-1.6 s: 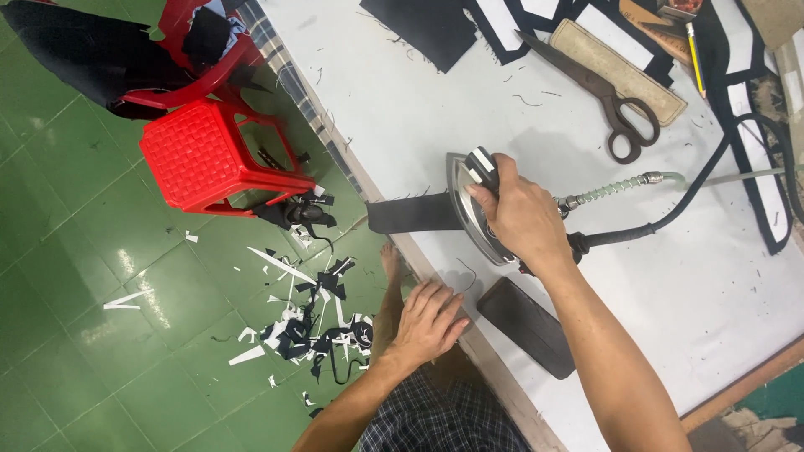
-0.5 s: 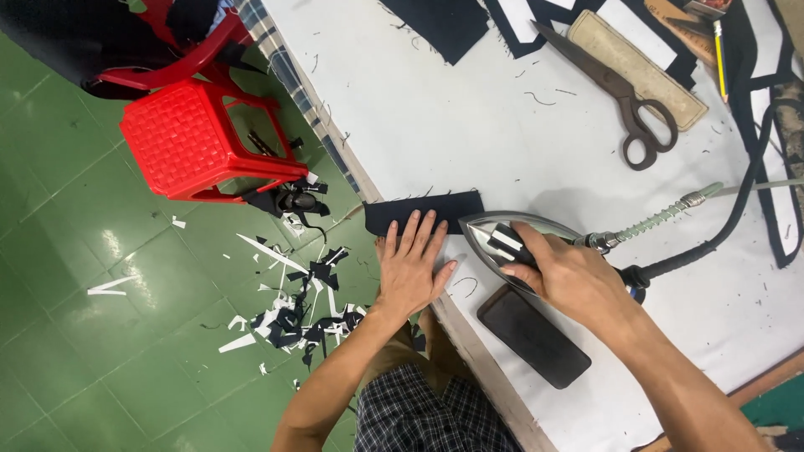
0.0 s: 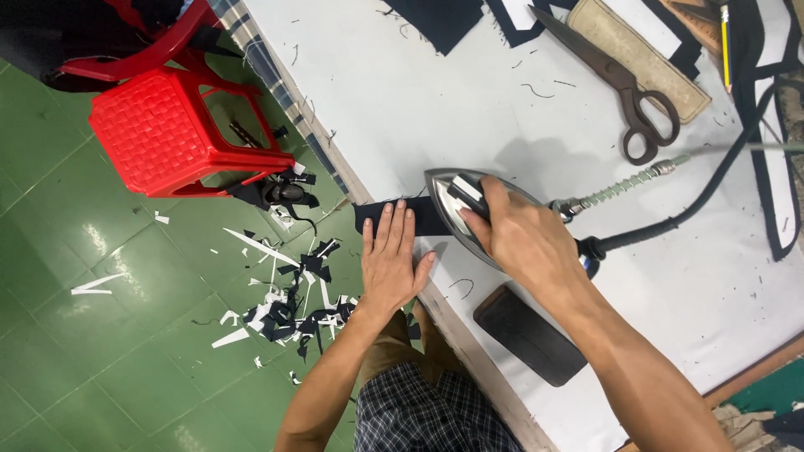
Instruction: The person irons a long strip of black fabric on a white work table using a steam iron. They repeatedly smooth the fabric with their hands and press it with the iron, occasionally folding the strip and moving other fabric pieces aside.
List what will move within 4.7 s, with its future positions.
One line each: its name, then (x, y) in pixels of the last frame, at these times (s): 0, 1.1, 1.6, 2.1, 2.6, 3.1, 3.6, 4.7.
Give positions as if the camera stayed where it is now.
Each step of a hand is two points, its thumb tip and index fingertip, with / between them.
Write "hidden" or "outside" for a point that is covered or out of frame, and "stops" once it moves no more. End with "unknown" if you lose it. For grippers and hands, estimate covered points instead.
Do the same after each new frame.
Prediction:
dark rectangular pressing block: (530, 334) (530, 334) (530, 334) (521, 336) (522, 337) (521, 337) (523, 336) (305, 149)
left hand: (434, 253)/(413, 211) (433, 253)/(404, 211) (536, 379)/(545, 336) (532, 369)/(558, 339) (529, 368)/(560, 340) (529, 367)/(561, 338) (523, 358)/(563, 336) (316, 183)/(295, 133)
right hand: (466, 218)/(487, 188) (463, 195)/(489, 181) (459, 187)/(482, 174) (459, 184)/(483, 175) (459, 185)/(483, 174) (460, 186)/(484, 174) (457, 189)/(485, 168) (462, 185)/(486, 159)

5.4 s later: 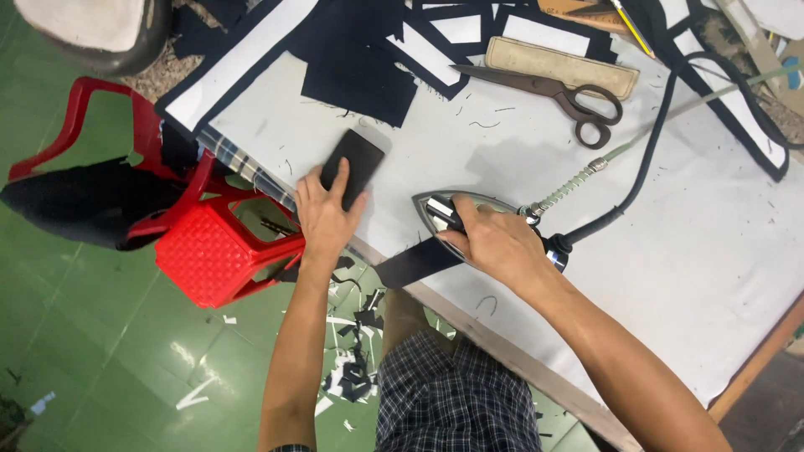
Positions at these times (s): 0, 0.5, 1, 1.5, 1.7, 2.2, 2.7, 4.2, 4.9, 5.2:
steam iron: (484, 231) (557, 285) (672, 281) (657, 275) stops
long black fabric strip: (420, 262) (420, 262) hidden hidden hidden (444, 251) (437, 246) (446, 292) (523, 244) (556, 176)
dark rectangular pressing block: (352, 166) (446, 238) (466, 243) (464, 244) (467, 243) (507, 197) stops
left hand: (365, 194)/(345, 161) (455, 266)/(478, 233) (473, 271)/(497, 243) (472, 273)/(494, 243) (459, 256)/(458, 210) (444, 275)/(435, 261) (414, 273)/(422, 277) (440, 276)/(452, 268) (493, 327)/(486, 320) (417, 232)/(417, 228)
right hand: (446, 236)/(457, 205) (531, 304)/(533, 276) (680, 301)/(737, 262) (519, 287)/(518, 264) (489, 276)/(486, 244) (522, 237)/(537, 211) (506, 271)/(505, 227) (467, 306)/(471, 295) (624, 187)/(627, 185) (745, 107)/(740, 116)

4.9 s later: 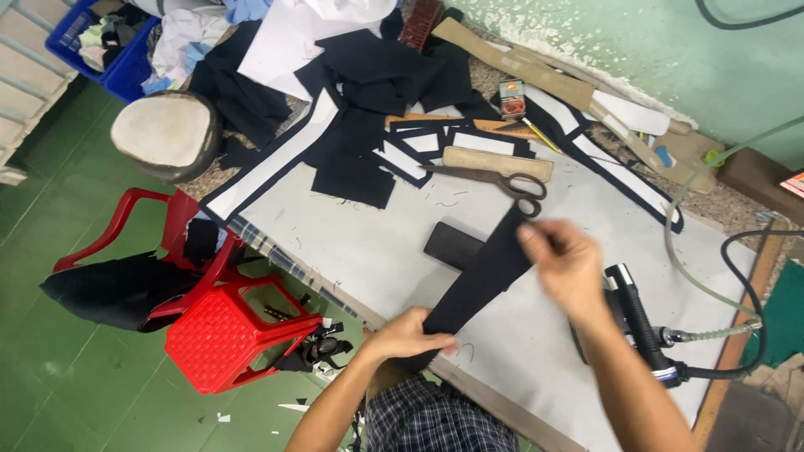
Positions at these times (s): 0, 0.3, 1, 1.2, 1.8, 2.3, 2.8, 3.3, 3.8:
long black fabric strip: (477, 284) (499, 235) (524, 106) (521, 112) (510, 103) (510, 103) (510, 103) (510, 103) hidden
black collar piece with white interfacing: (276, 161) (276, 161) (276, 161) (276, 161) (276, 161) (300, 163) (261, 161) (435, 156) (513, 108)
left hand: (458, 347)/(453, 344) (394, 277)/(395, 275) (442, 33)/(441, 36) (447, 43)/(440, 37) (218, 216)/(210, 219) (221, 213)/(218, 221) (206, 215)/(212, 201) (348, 77)/(347, 81) (439, 184)/(439, 181)
right hand: (526, 228)/(530, 227) (607, 176)/(609, 182) (610, 124)/(609, 133) (596, 142)/(625, 142) (429, 178)/(437, 163) (311, 190)/(311, 177) (241, 204)/(239, 188) (520, 186)/(526, 171) (452, 166)/(454, 158)

